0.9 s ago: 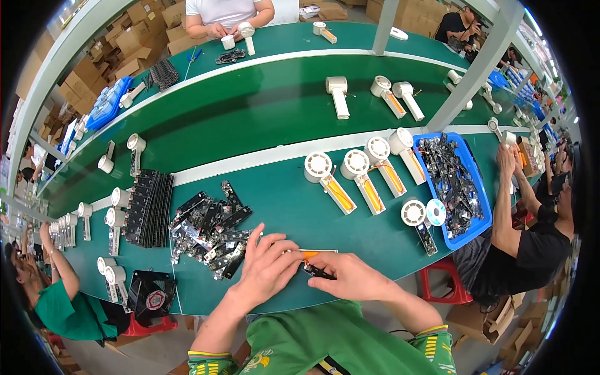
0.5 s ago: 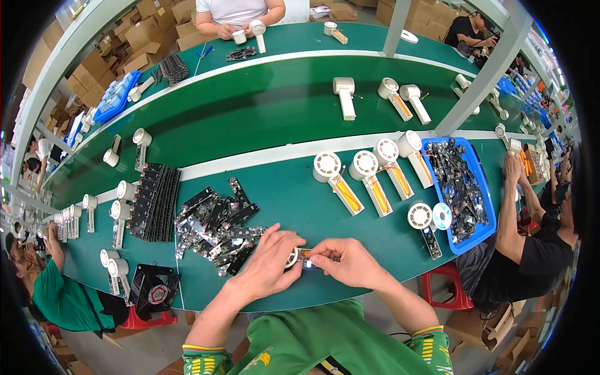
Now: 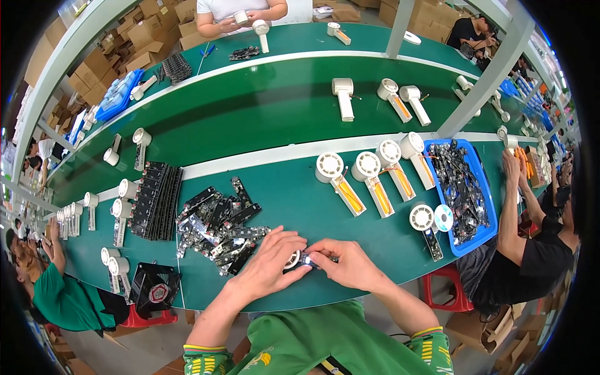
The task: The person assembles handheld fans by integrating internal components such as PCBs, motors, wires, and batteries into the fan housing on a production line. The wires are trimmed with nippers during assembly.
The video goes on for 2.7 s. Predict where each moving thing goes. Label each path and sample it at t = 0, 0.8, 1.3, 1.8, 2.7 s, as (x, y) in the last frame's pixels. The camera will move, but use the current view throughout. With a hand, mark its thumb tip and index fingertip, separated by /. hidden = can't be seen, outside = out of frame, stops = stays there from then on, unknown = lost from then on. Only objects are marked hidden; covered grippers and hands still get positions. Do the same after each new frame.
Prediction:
right hand: (312, 257)/(311, 253) (313, 257)/(304, 249) (310, 257)/(308, 256) (310, 266)/(310, 254) (322, 268)/(315, 251)

